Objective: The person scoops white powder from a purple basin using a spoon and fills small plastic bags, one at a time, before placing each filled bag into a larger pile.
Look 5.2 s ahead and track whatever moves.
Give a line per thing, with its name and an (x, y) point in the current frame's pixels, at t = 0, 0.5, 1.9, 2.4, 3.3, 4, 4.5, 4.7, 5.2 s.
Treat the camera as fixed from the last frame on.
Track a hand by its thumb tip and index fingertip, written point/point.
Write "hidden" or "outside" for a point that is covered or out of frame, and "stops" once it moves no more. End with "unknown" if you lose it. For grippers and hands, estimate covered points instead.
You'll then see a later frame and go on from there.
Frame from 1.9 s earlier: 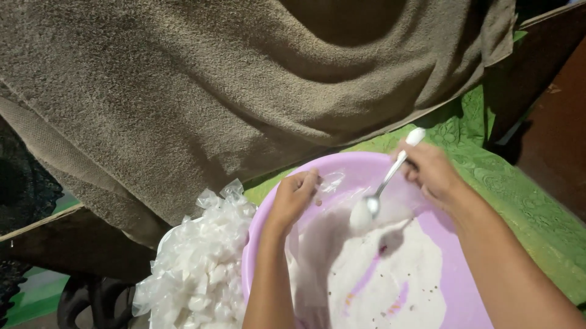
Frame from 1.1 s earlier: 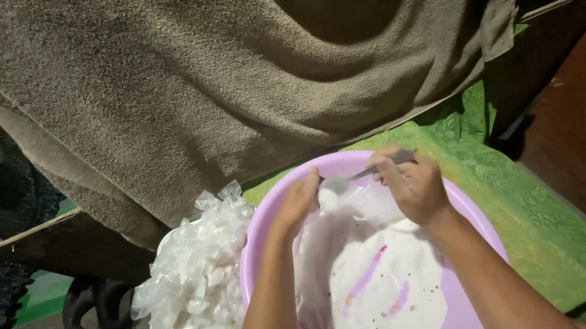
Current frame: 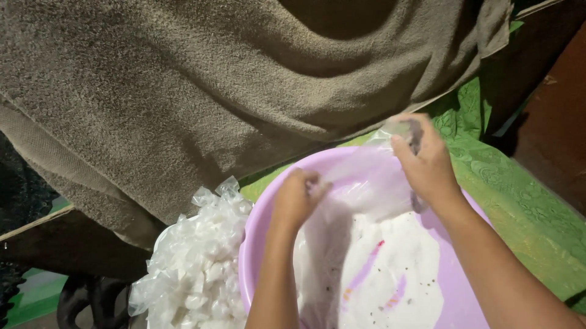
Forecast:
metal spoon: (417, 160) (378, 166) (386, 165) (409, 146) (416, 171) (392, 165) (371, 215) (372, 203) (349, 256)
small clear plastic bag: (353, 164) (344, 187) hidden hidden hidden hidden hidden hidden hidden
small clear plastic bag: hidden hidden hidden hidden (366, 176) (345, 169) (301, 176) (307, 183) (315, 212)
left hand: (330, 187)/(320, 183) (336, 173)/(339, 174) (195, 196)/(193, 202) (250, 203)/(235, 188) (354, 180)/(349, 180) (352, 180)/(341, 177) (289, 166)/(297, 173) (284, 168)/(284, 164) (290, 160)/(298, 159)
right hand: (393, 141)/(398, 128) (359, 179)/(357, 177) (366, 162)/(366, 159) (386, 145)/(386, 136) (402, 129)/(394, 126) (359, 166)/(365, 162) (354, 177)/(350, 182) (363, 176)/(371, 189) (341, 244)/(351, 252)

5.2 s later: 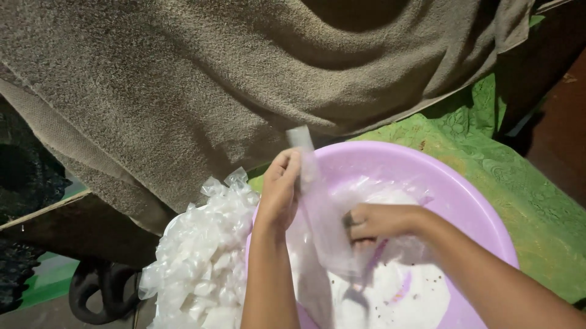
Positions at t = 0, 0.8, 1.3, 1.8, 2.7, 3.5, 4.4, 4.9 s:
metal spoon: (353, 251) (366, 212) (408, 143) (412, 140) (393, 152) (418, 141) (420, 144) (410, 150)
small clear plastic bag: (320, 206) (320, 192) (326, 195) (332, 197) (331, 203) (338, 200) (338, 201) (337, 207)
left hand: (297, 153)/(305, 153) (315, 171)/(312, 169) (314, 166)/(315, 182) (324, 170)/(330, 184) (338, 174)/(330, 194) (333, 174)/(334, 183) (332, 171)/(337, 184) (334, 172)/(343, 183)
right hand: (345, 239)/(355, 247) (378, 160)/(375, 175) (455, 107)/(437, 120) (460, 103)/(442, 119) (428, 115)/(415, 129) (465, 103)/(448, 120) (467, 103)/(449, 121) (451, 107)/(435, 124)

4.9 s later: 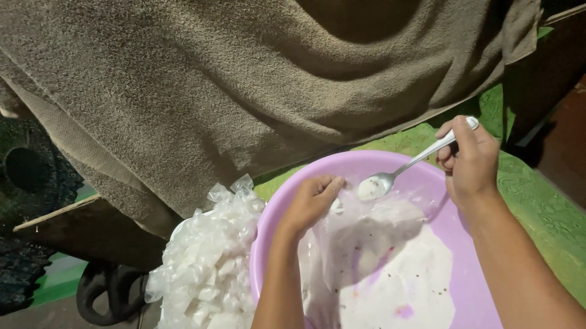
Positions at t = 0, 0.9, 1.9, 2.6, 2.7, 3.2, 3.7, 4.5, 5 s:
metal spoon: (417, 159) (411, 155) (401, 177) (426, 148) (413, 160) (358, 211) (382, 182) (389, 171) (385, 173)
small clear plastic bag: (342, 215) (345, 215) (372, 203) (365, 161) (359, 169) (325, 186) (344, 193) (362, 174) (277, 184)
left hand: (340, 180)/(349, 191) (341, 176)/(351, 184) (346, 166)/(356, 174) (349, 188)/(353, 187) (347, 190)/(350, 196) (326, 168)/(322, 163) (356, 192)/(353, 183) (375, 183)/(363, 180) (258, 162)/(261, 169)
right hand: (458, 118)/(441, 134) (466, 131)/(439, 142) (374, 165)/(369, 163) (403, 144)/(413, 139) (387, 160)/(391, 150) (356, 215)/(332, 193) (353, 183)/(349, 181) (369, 170)/(374, 169) (368, 174)/(366, 168)

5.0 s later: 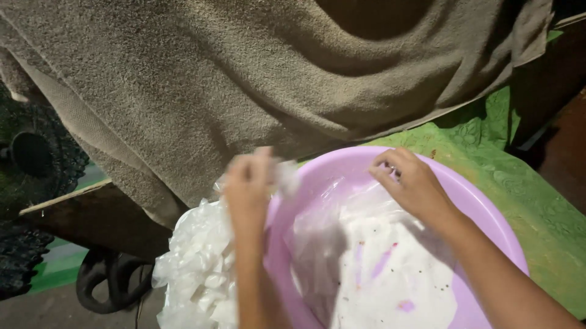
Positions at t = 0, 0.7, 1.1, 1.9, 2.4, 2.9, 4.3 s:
metal spoon: (392, 172) (427, 154) (427, 156) (407, 208) (383, 205) (361, 242) (412, 154)
small clear plastic bag: hidden hidden (347, 201) (335, 178) (334, 181) (333, 181) (349, 191)
left hand: (266, 155)/(268, 163) (294, 183)/(290, 173) (346, 196)/(339, 193) (333, 168)/(329, 167) (332, 166)/(327, 175) (333, 167)/(330, 171) (346, 162)/(344, 186)
right hand: (374, 172)/(373, 166) (404, 139)/(404, 138) (405, 141)/(401, 143) (388, 168)/(383, 182) (383, 186)/(386, 191) (360, 201)/(371, 213) (446, 135)/(433, 144)

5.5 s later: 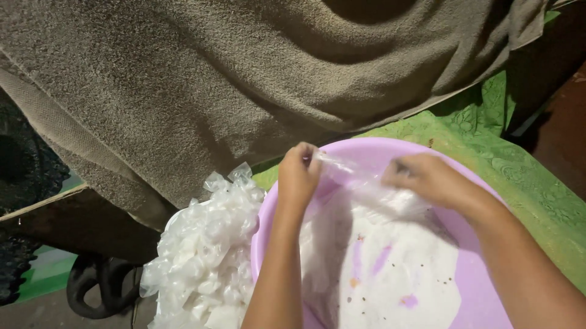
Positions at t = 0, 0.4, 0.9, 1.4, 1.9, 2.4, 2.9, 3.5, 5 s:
metal spoon: (403, 171) (395, 158) (373, 164) (389, 161) (393, 156) (404, 150) (438, 170) (426, 150) (361, 241)
small clear plastic bag: (343, 169) (361, 182) (352, 153) (367, 161) (263, 160) hidden hidden hidden hidden
small clear plastic bag: hidden hidden hidden hidden hidden hidden (365, 186) (378, 166) (333, 163)
left hand: (321, 157)/(318, 155) (354, 178)/(360, 174) (345, 158)/(347, 153) (375, 177)/(371, 172) (250, 148)/(244, 148) (195, 205)/(188, 206) (376, 202)/(375, 198) (364, 170)/(363, 171) (328, 154)/(333, 160)
right hand: (387, 180)/(390, 175) (376, 163)/(373, 166) (354, 181)/(361, 158) (379, 163)/(378, 159) (376, 163)/(375, 154) (384, 142)/(384, 143) (424, 114)/(408, 121) (392, 144)/(400, 137) (349, 192)/(362, 212)

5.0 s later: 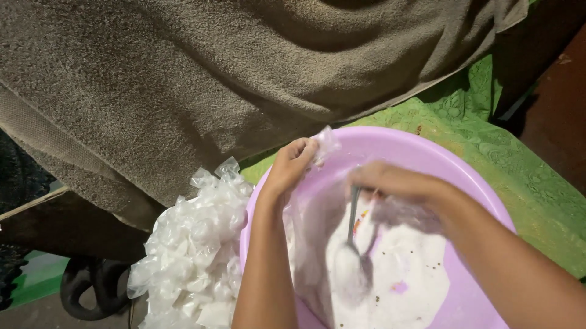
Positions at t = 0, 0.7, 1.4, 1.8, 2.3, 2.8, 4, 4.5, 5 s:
metal spoon: (351, 233) (398, 128) (433, 105) (400, 142) (398, 142) (362, 168) hidden (391, 148) (399, 133)
small clear plastic bag: (322, 154) (329, 169) (323, 178) (333, 169) (353, 173) (338, 178) (348, 153) (360, 147) (175, 168)
left hand: (317, 145)/(322, 151) (324, 151)/(313, 170) (327, 142)/(339, 142) (330, 136)/(343, 136) (341, 184)/(338, 178) (335, 180)/(331, 175) (351, 153)/(350, 142) (368, 155)/(361, 151) (183, 149)/(157, 150)
right hand: (337, 183)/(351, 203) (442, 92)/(422, 109) (512, 85)/(478, 93) (389, 138)/(375, 133) (373, 143)/(387, 143) (352, 175)/(348, 167) (350, 171)/(357, 163) (372, 148)/(377, 147) (382, 129)/(381, 129)

